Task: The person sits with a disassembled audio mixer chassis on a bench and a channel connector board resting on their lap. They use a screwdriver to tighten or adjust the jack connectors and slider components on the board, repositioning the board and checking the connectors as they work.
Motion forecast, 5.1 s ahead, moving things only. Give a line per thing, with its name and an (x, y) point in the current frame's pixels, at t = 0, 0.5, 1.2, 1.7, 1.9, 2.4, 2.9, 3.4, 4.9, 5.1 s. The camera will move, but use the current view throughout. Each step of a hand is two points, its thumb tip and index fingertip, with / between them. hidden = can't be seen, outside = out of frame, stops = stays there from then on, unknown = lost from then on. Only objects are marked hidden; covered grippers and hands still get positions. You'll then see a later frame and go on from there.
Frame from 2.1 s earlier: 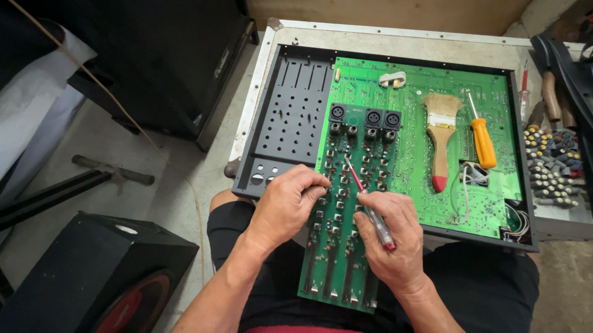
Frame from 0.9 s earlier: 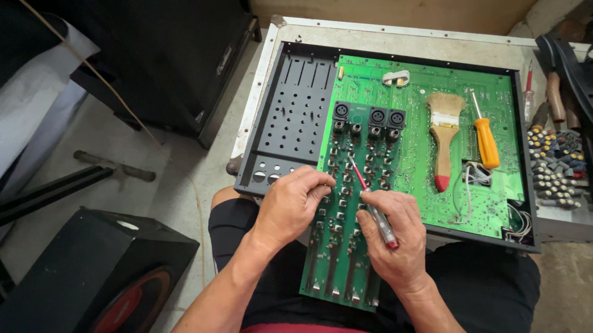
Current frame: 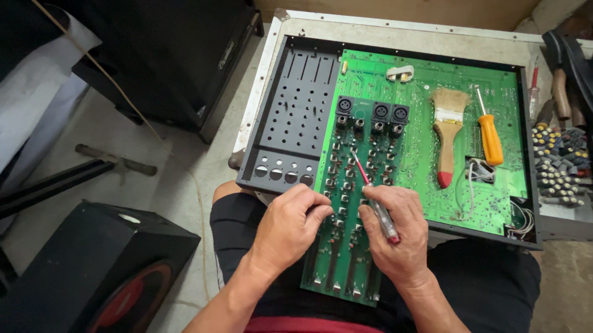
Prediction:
red tester screwdriver with clear handle: (373, 197) (374, 196) (370, 199) (367, 198) (368, 198) (370, 197) (397, 180) (389, 178) (401, 176) (398, 154)
left hand: (330, 209)/(326, 203) (325, 226)/(325, 216) (331, 170)/(331, 164) (330, 167)/(327, 166) (331, 167)/(329, 165) (326, 158)/(330, 151) (332, 159)/(337, 152) (333, 159)/(334, 153) (338, 158)/(340, 154) (340, 159)/(340, 154)
right hand: (360, 208)/(369, 190) (362, 207)/(369, 190) (357, 208)/(365, 189) (355, 208)/(364, 188) (356, 209)/(363, 189) (359, 207)/(367, 190) (381, 190)/(390, 175) (376, 185)/(384, 171) (395, 180)/(400, 163) (385, 156)/(391, 147)

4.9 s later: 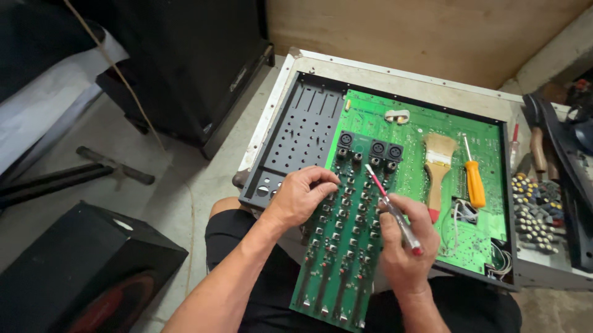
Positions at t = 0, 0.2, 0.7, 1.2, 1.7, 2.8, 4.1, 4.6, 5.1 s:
narrow green circuit board with jacks and sliders: (350, 228) (353, 228) (353, 233) (350, 231) (350, 229) (341, 222) (347, 228) (347, 226) (324, 192)
red tester screwdriver with clear handle: (392, 209) (390, 188) (388, 201) (385, 203) (402, 214) (387, 210) (404, 284) (417, 271) (390, 274)
left hand: (334, 187)/(336, 183) (336, 187)/(337, 182) (328, 189)/(331, 181) (331, 188)/(334, 178) (336, 176)/(338, 171) (325, 172)/(330, 170) (307, 258)/(325, 260) (326, 273)/(332, 258) (306, 278)/(308, 244)
right hand: (386, 212)/(392, 197) (379, 189)/(384, 181) (382, 197)/(384, 190) (377, 201)/(380, 194) (394, 210)/(400, 199) (378, 209)/(382, 199) (399, 284)/(396, 269) (406, 270)/(410, 259) (375, 283)/(380, 259)

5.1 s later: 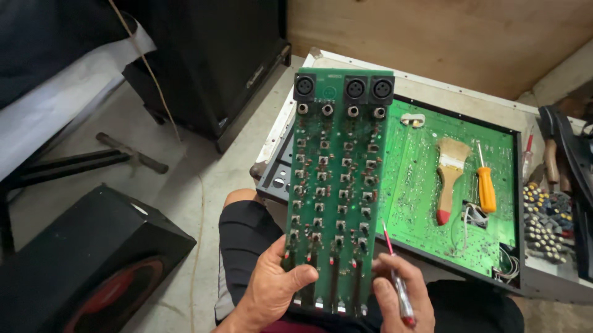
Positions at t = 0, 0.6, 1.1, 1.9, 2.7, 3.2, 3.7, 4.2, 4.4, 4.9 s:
narrow green circuit board with jacks and sliders: (335, 190) (330, 187) (325, 202) (310, 216) (295, 222) (293, 219) (287, 231) (285, 223) (282, 220) (284, 212)
red tester screwdriver with clear handle: (396, 274) (377, 281) (378, 280) (370, 286) (362, 290) (359, 293) (378, 302) (375, 305) (368, 308) (353, 312)
left hand: (314, 270)/(317, 238) (314, 287)/(313, 242) (289, 252)/(315, 234) (276, 241)/(304, 229) (249, 217)/(303, 213) (229, 218)/(312, 206) (229, 220)/(309, 212) (230, 215)/(306, 207) (227, 213)/(306, 204) (219, 222)/(306, 211)
right hand: (380, 282)/(386, 259) (358, 282)/(363, 256) (361, 283)/(363, 258) (351, 286)/(352, 263) (342, 301)/(342, 272) (337, 301)/(336, 273) (362, 291)/(352, 279) (375, 316)/(379, 297) (367, 323)/(371, 304) outside/(352, 323)

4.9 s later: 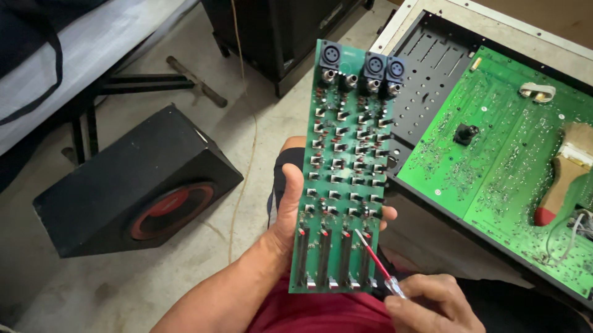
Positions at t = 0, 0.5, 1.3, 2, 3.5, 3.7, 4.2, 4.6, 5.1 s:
narrow green circuit board with jacks and sliders: (348, 169) (354, 194) (357, 194) (364, 192) (366, 198) (367, 197) (371, 196) (360, 200) (358, 190)
red tester screwdriver with clear handle: (396, 288) (391, 302) (401, 294) (397, 289) (394, 285) (395, 285) (396, 285) (435, 297) (413, 295)
left hand: (280, 163)/(371, 174) (292, 165)/(382, 179) (293, 175)/(379, 196) (302, 182)/(385, 200) (304, 174)/(389, 200) (305, 177)/(389, 203) (307, 179)/(390, 206) (297, 167)/(388, 182) (295, 170)/(387, 193)
right hand: (387, 309)/(394, 297) (409, 319)/(408, 298) (408, 314)/(417, 296) (400, 301)/(410, 278) (398, 295)/(407, 278) (398, 295)/(405, 278) (402, 295)/(401, 283) (442, 304)/(452, 292) (418, 304)/(421, 283)

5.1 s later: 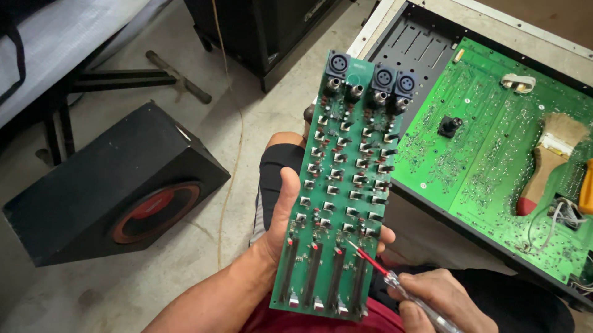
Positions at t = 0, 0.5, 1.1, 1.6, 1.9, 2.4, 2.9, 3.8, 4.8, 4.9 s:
narrow green circuit board with jacks and sliders: (345, 185) (352, 184) (357, 189) (345, 182) (364, 176) (391, 168) (384, 176) (373, 178) stops
red tester screwdriver with clear handle: (401, 288) (403, 289) (403, 289) (440, 254) (418, 260) (430, 259) (423, 256) (479, 225) (481, 192) (481, 192)
left hand: (280, 167)/(373, 188) (286, 173)/(374, 195) (291, 175)/(376, 195) (290, 163)/(375, 173) (315, 155)/(385, 161) (329, 153)/(393, 164) (354, 227)/(368, 202) (359, 253)/(337, 198) (364, 276)/(325, 195) (364, 275)/(325, 196)
right hand: (407, 296)/(409, 275) (408, 294)/(407, 275) (405, 292)/(403, 279) (419, 271)/(434, 252) (402, 264)/(414, 236) (413, 257)/(416, 228) (409, 253)/(406, 225) (466, 239)/(485, 229) (401, 238)/(403, 225) (397, 250)/(395, 231)

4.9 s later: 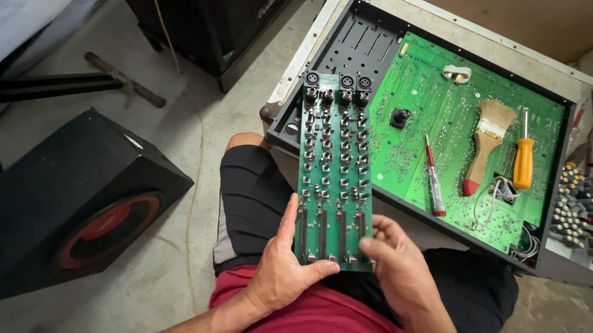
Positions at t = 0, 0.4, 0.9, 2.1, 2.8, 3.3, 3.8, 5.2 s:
right hand: (364, 239)/(361, 221) (367, 236)/(359, 226) (363, 223)/(356, 229) (350, 256)/(361, 221) (346, 214)/(369, 204) (354, 219)/(357, 207) (348, 238)/(351, 234) (350, 206)/(355, 202)

